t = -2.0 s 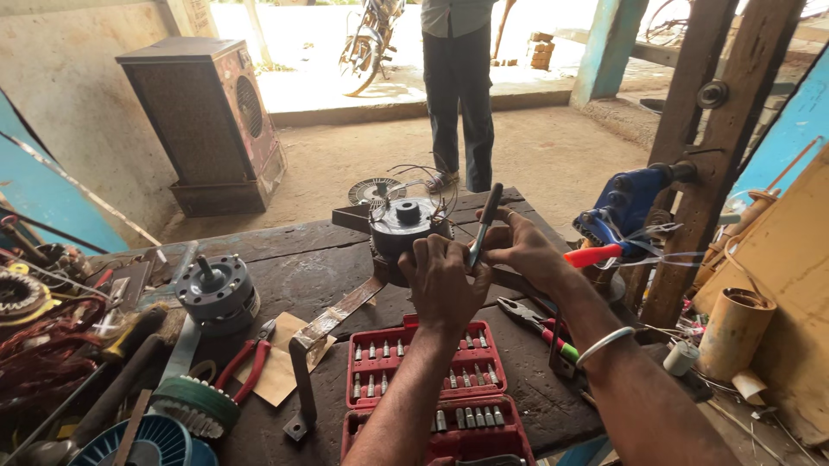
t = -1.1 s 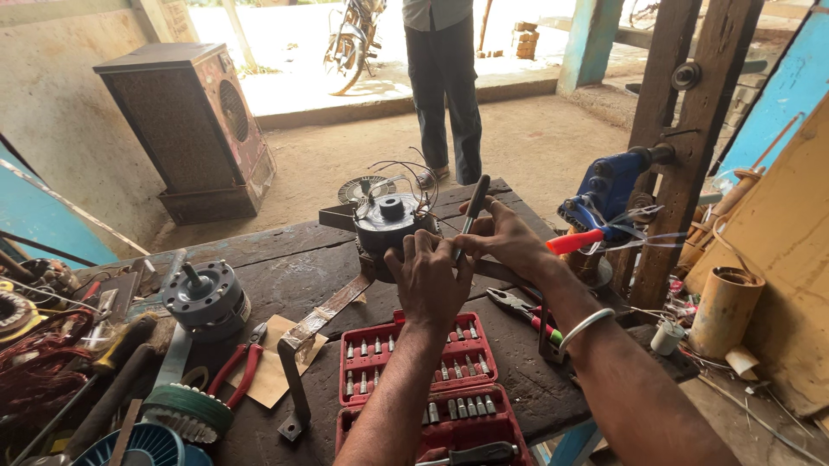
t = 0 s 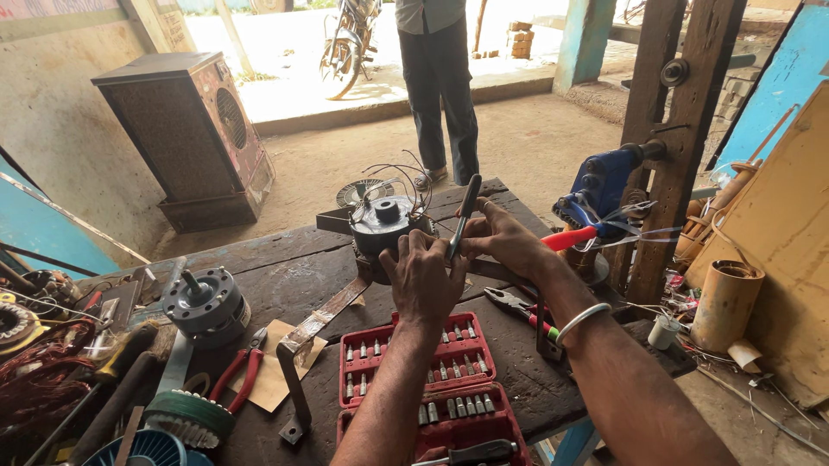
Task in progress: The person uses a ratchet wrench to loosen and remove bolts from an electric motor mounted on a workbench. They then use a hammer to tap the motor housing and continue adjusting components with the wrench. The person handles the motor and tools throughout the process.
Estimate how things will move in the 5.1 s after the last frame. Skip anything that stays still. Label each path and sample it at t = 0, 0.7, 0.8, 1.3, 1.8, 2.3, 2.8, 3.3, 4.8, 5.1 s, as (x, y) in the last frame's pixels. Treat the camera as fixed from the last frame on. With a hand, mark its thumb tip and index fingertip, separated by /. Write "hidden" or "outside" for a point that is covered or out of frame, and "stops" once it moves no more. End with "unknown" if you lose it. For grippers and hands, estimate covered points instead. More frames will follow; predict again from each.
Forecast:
ratchet wrench with black handle: (462, 216) (466, 217) (467, 217) (461, 226) (449, 262) (470, 223) (477, 219) (475, 223) (475, 211) (492, 208)
black electric motor with three metal legs: (386, 229) (389, 228) (391, 228) (402, 237) stops
left hand: (466, 256)/(446, 249) (469, 254)/(447, 251) (467, 256)/(448, 251) (404, 288)/(391, 259) (372, 314)/(344, 308) (371, 312)/(348, 308) (371, 314)/(348, 314) (371, 314)/(346, 313) (368, 311)/(345, 311) (370, 310)/(341, 292)
right hand: (459, 243)/(455, 211) (463, 239)/(457, 213) (464, 231)/(457, 212) (458, 237)/(462, 221) (452, 266)/(449, 255) (466, 233)/(466, 219) (473, 216)/(471, 215) (471, 217)/(470, 224) (472, 216)/(467, 208) (484, 203)/(485, 207)

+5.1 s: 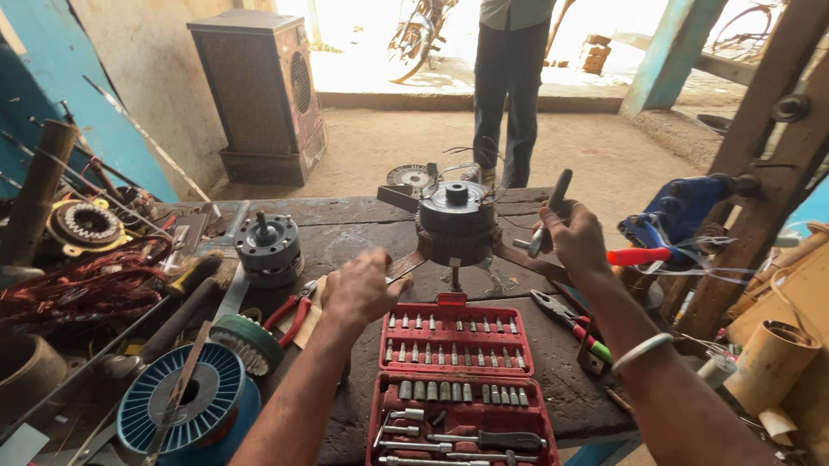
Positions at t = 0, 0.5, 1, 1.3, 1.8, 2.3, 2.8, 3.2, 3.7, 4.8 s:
left hand: (410, 283)/(386, 260) (492, 241)/(498, 239) (495, 247)/(500, 234) (491, 238)/(489, 240) (488, 246)/(493, 233) (484, 237)/(496, 229) (493, 242)/(494, 234) (490, 234)/(492, 233) (495, 232)/(495, 231) (497, 241)/(497, 232)

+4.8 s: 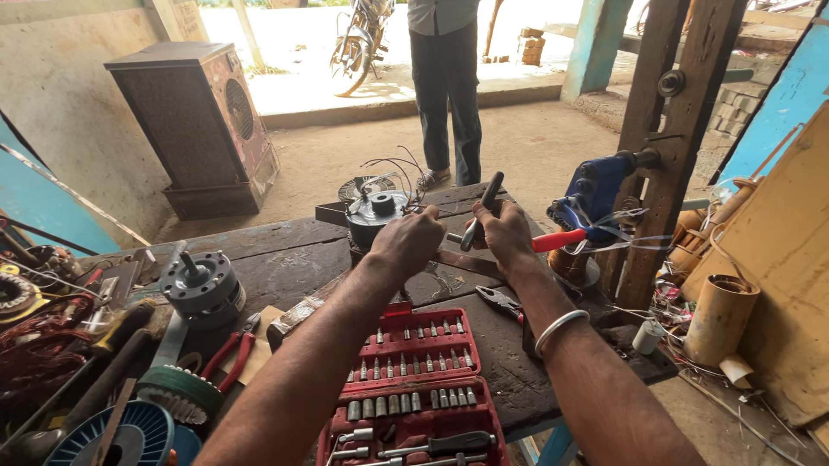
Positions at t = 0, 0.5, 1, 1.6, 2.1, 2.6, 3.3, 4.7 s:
ratchet wrench with black handle: (482, 211) (483, 211) (482, 210) (466, 213) (580, 260) (563, 432) (544, 452) outside
red socket set case: (412, 384) (412, 384) (412, 384) (412, 384) (412, 384) (412, 384) (406, 384) (447, 408)
left hand: (435, 242)/(434, 234) (435, 238)/(436, 235) (383, 282)/(380, 273) (311, 319)/(305, 348) (301, 316)/(298, 290) (320, 371)/(317, 361) (349, 357)/(336, 329) (351, 382)/(356, 376)
right hand: (474, 197)/(472, 205) (473, 198)/(473, 206) (474, 199)/(471, 203) (457, 216)/(455, 212) (565, 260)/(567, 247) (530, 441)/(546, 428) (510, 454)/(525, 430) (540, 462)/(546, 457)

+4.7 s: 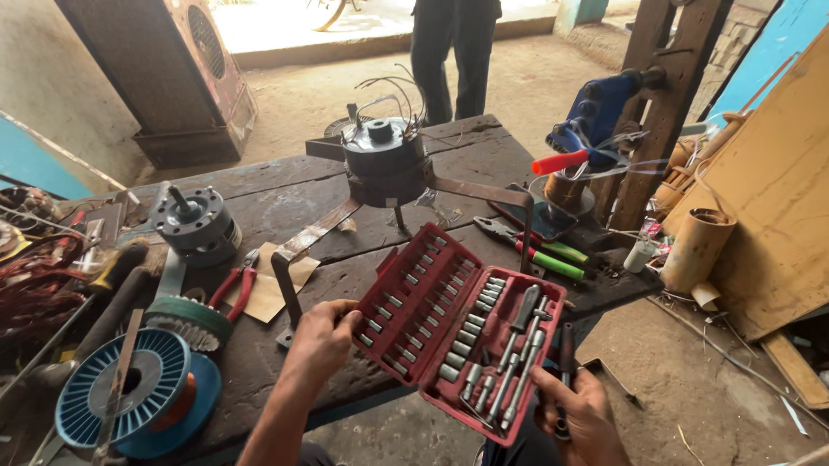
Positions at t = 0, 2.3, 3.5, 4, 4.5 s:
ratchet wrench with black handle: (565, 382) hidden outside hidden hidden
red socket set case: (452, 326) hidden outside outside hidden
black smartphone: (539, 215) (539, 215) (797, 410) outside hidden
left hand: (357, 310)/(361, 305) (301, 261)/(278, 243) (301, 272)/(296, 272) (278, 284)/(278, 275) (289, 270)/(306, 279)
right hand: (536, 372)/(541, 368) (597, 347)/(612, 329) (806, 451)/outside outside (658, 317)/(664, 319)

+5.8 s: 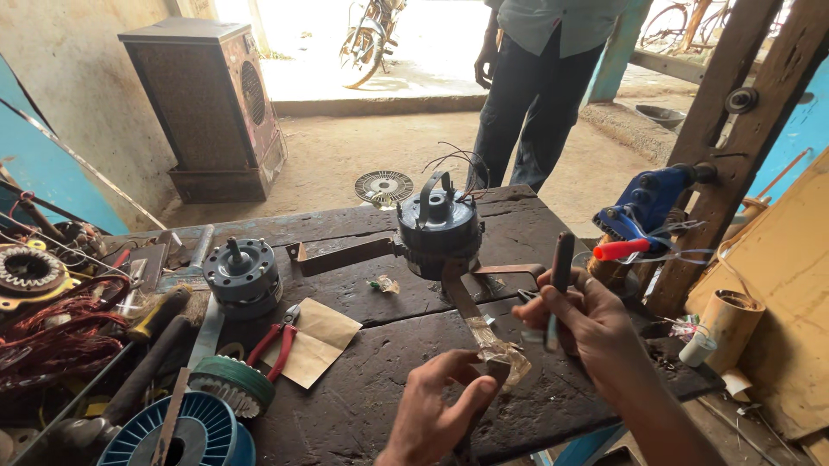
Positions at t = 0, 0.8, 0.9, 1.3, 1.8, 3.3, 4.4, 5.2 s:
ratchet wrench with black handle: (558, 287) (504, 265) (502, 265) (499, 271) (498, 273) (445, 245) (483, 256) (424, 277)
left hand: (498, 383)/(485, 368) (498, 388)/(506, 384) (499, 390)/(506, 384) (500, 389)/(504, 381) (503, 373)/(507, 362) (502, 363)/(500, 345) (508, 366)/(509, 381) (504, 364)/(504, 379)
right hand: (550, 287)/(539, 281) (498, 258)/(494, 261) (498, 258)/(494, 262) (496, 263)/(494, 267) (487, 266)/(490, 267) (427, 224)/(424, 238) (502, 203)/(490, 231) (378, 267)/(396, 277)

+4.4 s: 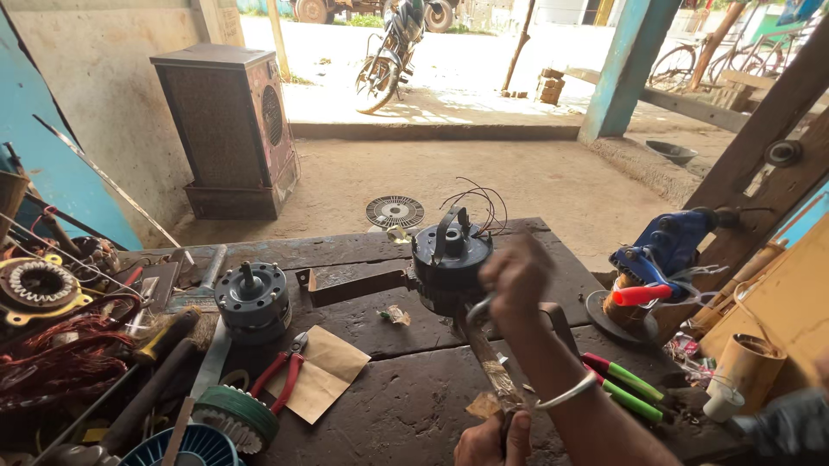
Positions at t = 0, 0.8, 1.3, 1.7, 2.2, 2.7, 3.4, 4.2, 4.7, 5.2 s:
ratchet wrench with black handle: (497, 293) (437, 311) (503, 303) (496, 297) (493, 290) (465, 284) (492, 284) (497, 287) (476, 284) hidden
left hand: (521, 409)/(520, 425) (517, 408)/(515, 423) (515, 402)/(513, 421) (522, 411)/(515, 413) (516, 407)/(515, 418) (516, 402)/(514, 404) (513, 391)/(501, 389) (515, 380)/(516, 386) (514, 374)/(515, 385) (520, 372)/(520, 388)
right hand: (519, 239)/(506, 267) (391, 299)/(408, 310) (545, 261)/(537, 286) (525, 240)/(523, 264) (484, 264)/(482, 278) (442, 261)/(451, 281) (515, 221)/(503, 240) (522, 240)/(517, 240) (474, 248)/(479, 269) (403, 297)/(412, 300)

